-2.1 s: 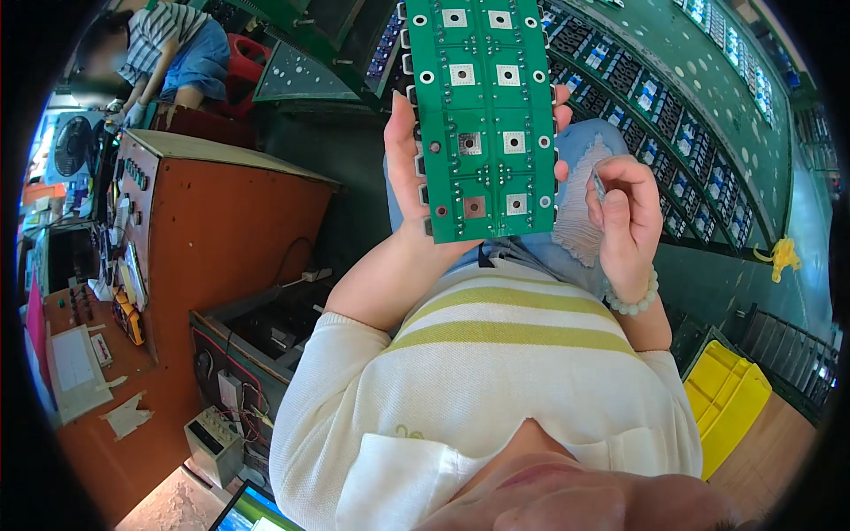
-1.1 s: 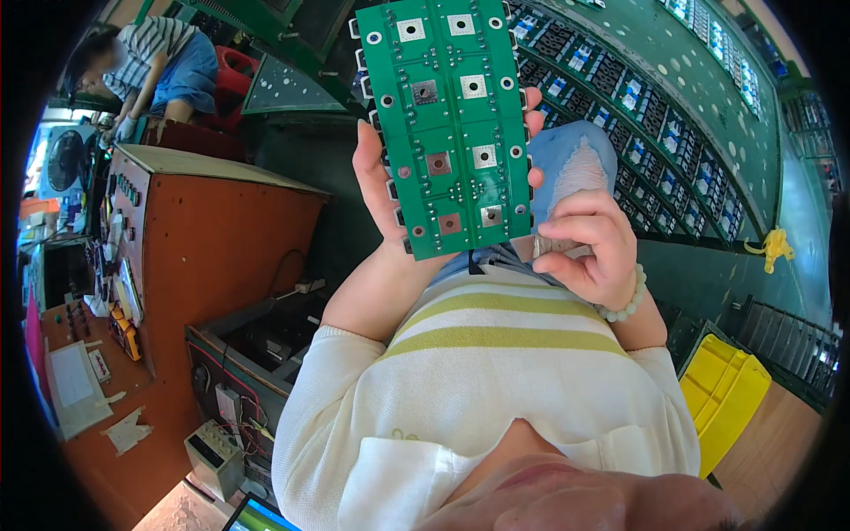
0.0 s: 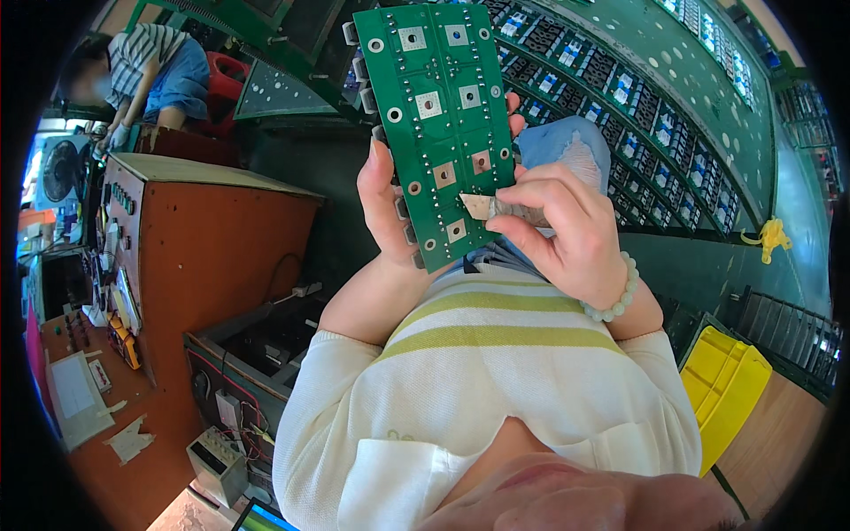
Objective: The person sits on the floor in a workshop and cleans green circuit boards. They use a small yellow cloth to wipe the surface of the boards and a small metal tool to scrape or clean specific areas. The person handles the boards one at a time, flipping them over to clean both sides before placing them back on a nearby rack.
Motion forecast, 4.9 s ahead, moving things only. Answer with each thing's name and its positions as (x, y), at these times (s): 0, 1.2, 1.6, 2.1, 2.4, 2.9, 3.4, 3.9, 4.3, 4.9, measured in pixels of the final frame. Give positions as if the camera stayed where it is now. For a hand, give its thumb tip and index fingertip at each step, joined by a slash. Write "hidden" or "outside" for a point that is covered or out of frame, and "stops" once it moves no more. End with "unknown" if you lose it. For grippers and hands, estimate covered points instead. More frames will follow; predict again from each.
green circuit board: (438, 133) (465, 138) (478, 147) (485, 148) (483, 145) (480, 141) (472, 138) stops
metal scraper blade: (497, 208) (571, 203) (580, 206) (580, 201) (581, 199) (584, 204) (578, 207) (579, 207) (597, 202) (609, 203)
left hand: (359, 129)/(473, 79) (369, 111)/(500, 84) (368, 129)/(524, 100) (380, 131)/(528, 102) unknown
right hand: (496, 226)/(512, 196) (559, 218)/(573, 185) (570, 221)/(579, 187) (568, 215)/(581, 184) (568, 211)/(582, 182) (568, 220)/(579, 184) (563, 224)/(577, 187) (565, 228)/(576, 189) (615, 209)/(594, 176) (633, 203)/(609, 175)

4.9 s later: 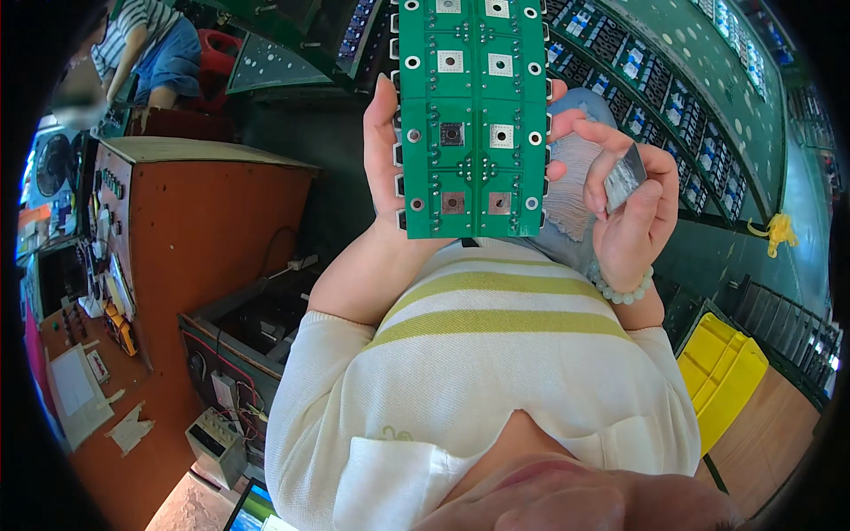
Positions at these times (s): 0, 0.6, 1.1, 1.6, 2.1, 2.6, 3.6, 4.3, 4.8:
green circuit board: (473, 101) (473, 88) (500, 103) (515, 107) (509, 116) (558, 81) (591, 87) (595, 88) (567, 74)
metal scraper blade: (623, 179) (564, 111) (615, 141) (631, 151) (628, 140) (672, 125) (694, 142) (702, 154) (683, 152)
left hand: (372, 72)/(517, 57) (455, 121)/(423, 58) (474, 113)/(476, 78) (450, 86)/(482, 70) (420, 69)/(475, 64) (460, 120)/(494, 95) (493, 158)/(525, 139) (495, 154)/(524, 140) (471, 134)/(496, 117)
right hand: (649, 182)/(624, 149) (519, 114)/(509, 104) (568, 134)/(549, 123) (581, 144)/(560, 128) (586, 138)/(561, 123) (627, 107)/(605, 95) (655, 121)/(634, 105) (654, 129)/(636, 111) (638, 127)/(619, 111)

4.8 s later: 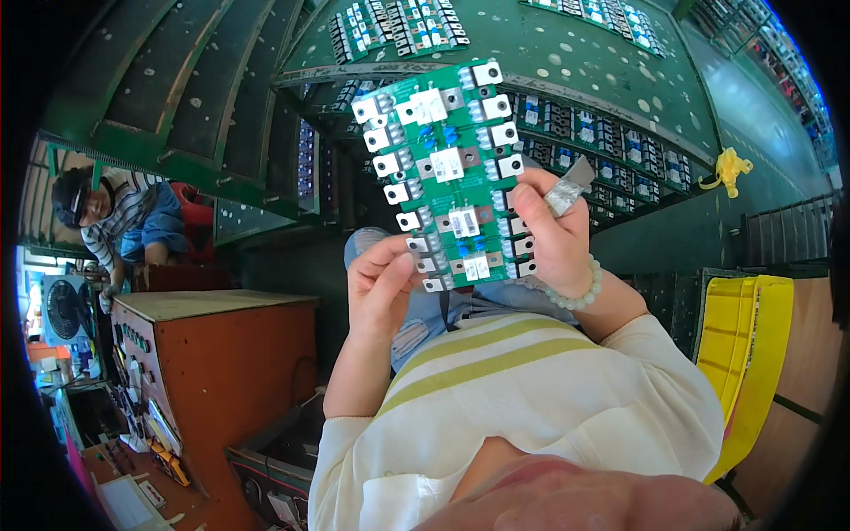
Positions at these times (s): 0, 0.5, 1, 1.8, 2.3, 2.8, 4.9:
green circuit board: (449, 179) (416, 199) (358, 205) (339, 212) (354, 213) (256, 239) (214, 414)
metal scraper blade: (568, 189) (534, 190) (508, 203) (474, 231) (497, 203) (524, 191) (584, 171)
left hand: (400, 258)/(415, 236) (403, 233)/(411, 208) (336, 235)/(357, 205) (330, 243)/(345, 212) (343, 242)/(356, 210) (241, 271)/(247, 244) (218, 437)/(209, 413)
right hand: (518, 193)/(501, 187) (494, 201)/(467, 198) (503, 211)/(475, 182) (465, 241)/(456, 203) (480, 219)/(471, 185) (517, 202)/(503, 178) (566, 190)/(550, 181)

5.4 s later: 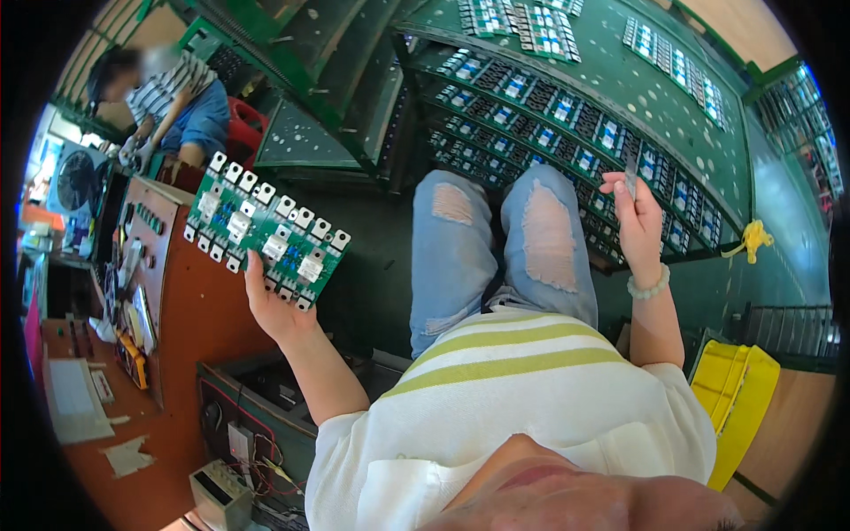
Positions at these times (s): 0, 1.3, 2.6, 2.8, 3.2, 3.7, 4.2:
green circuit board: (263, 232) (632, 126) (705, 139) stops
metal scraper blade: (631, 173) (693, 149) (648, 106) stops
left hand: (250, 257)/(255, 232) (544, 167)/(545, 155) (448, 236)/(439, 243) (452, 230)/(441, 233) (467, 196)/(458, 195) (476, 173)/(460, 173) (448, 168)/(453, 172)
right hand: (619, 185)/(608, 179) (673, 154)/(668, 168) (557, 249)/(554, 245) (547, 236)/(546, 230) (540, 231)/(540, 224) stops

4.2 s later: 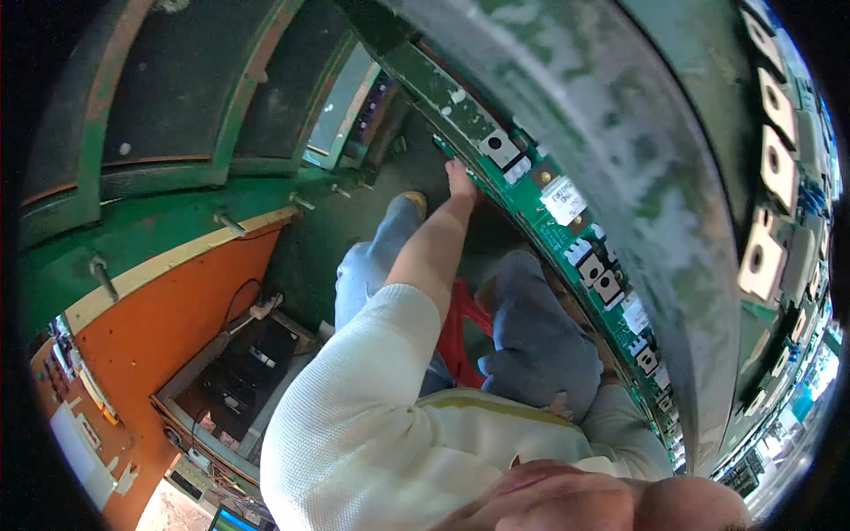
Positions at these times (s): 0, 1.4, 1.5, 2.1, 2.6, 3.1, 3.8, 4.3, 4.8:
green circuit board: hidden (404, 243) (387, 260) (360, 273) (380, 274) (378, 275) (368, 274) (361, 273) (337, 267)
green circuit board: hidden (527, 250) (528, 244) (527, 243) hidden hidden (669, 470) (791, 437) hidden
left hand: (457, 153)/(463, 154) (364, 261)/(357, 251) (340, 285)/(334, 274) (318, 308)/(323, 299) (335, 302)/(333, 293) (341, 298)/(342, 283) (337, 298)/(343, 280) (332, 296)/(337, 285) (307, 299)/(311, 290)
right hand: (550, 311)/(555, 293) (526, 257)/(536, 240) (525, 257)/(543, 238) (527, 258)/(542, 233) (533, 268)/(537, 244) (547, 316)/(551, 297) (671, 512)/(702, 492) unknown

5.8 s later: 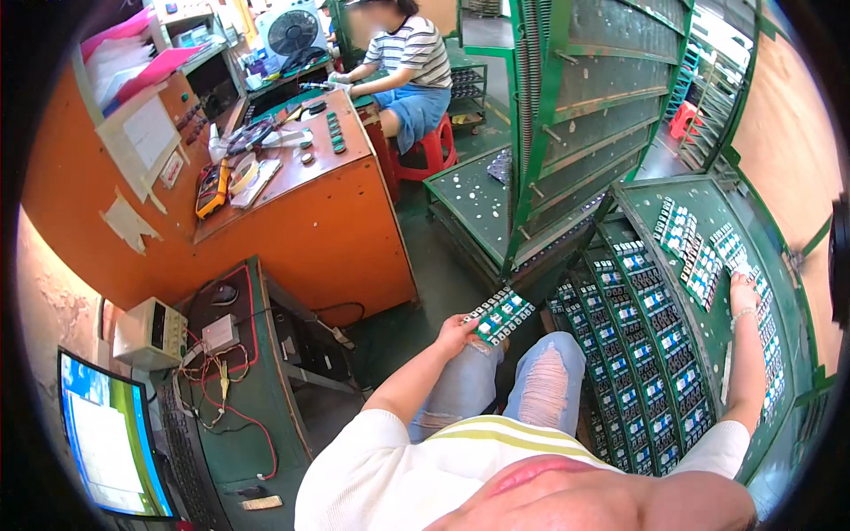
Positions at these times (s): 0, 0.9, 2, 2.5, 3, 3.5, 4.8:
metal scraper blade: (726, 372) (726, 372) (726, 372) (726, 372) (726, 372) (743, 381) (500, 331)
green circuit board: (499, 316) (501, 316) (475, 312) (480, 290) (634, 311) (694, 325) (698, 291)
green circuit board: (738, 265) (729, 239) (769, 378) (773, 410) (771, 387) (769, 426) (769, 426)
left hand: (476, 319)/(477, 316) (477, 319)/(476, 316) (459, 317)/(458, 315) (464, 308)/(470, 304) (631, 327)/(637, 322) (708, 332)/(708, 331) (492, 338)/(490, 333)
right hand: (739, 290)/(740, 276) (726, 267)/(728, 249) (784, 377)/(788, 360) (769, 419)/(770, 413) (769, 395)/(774, 388) (740, 373)/(738, 380) (546, 373)/(565, 369)

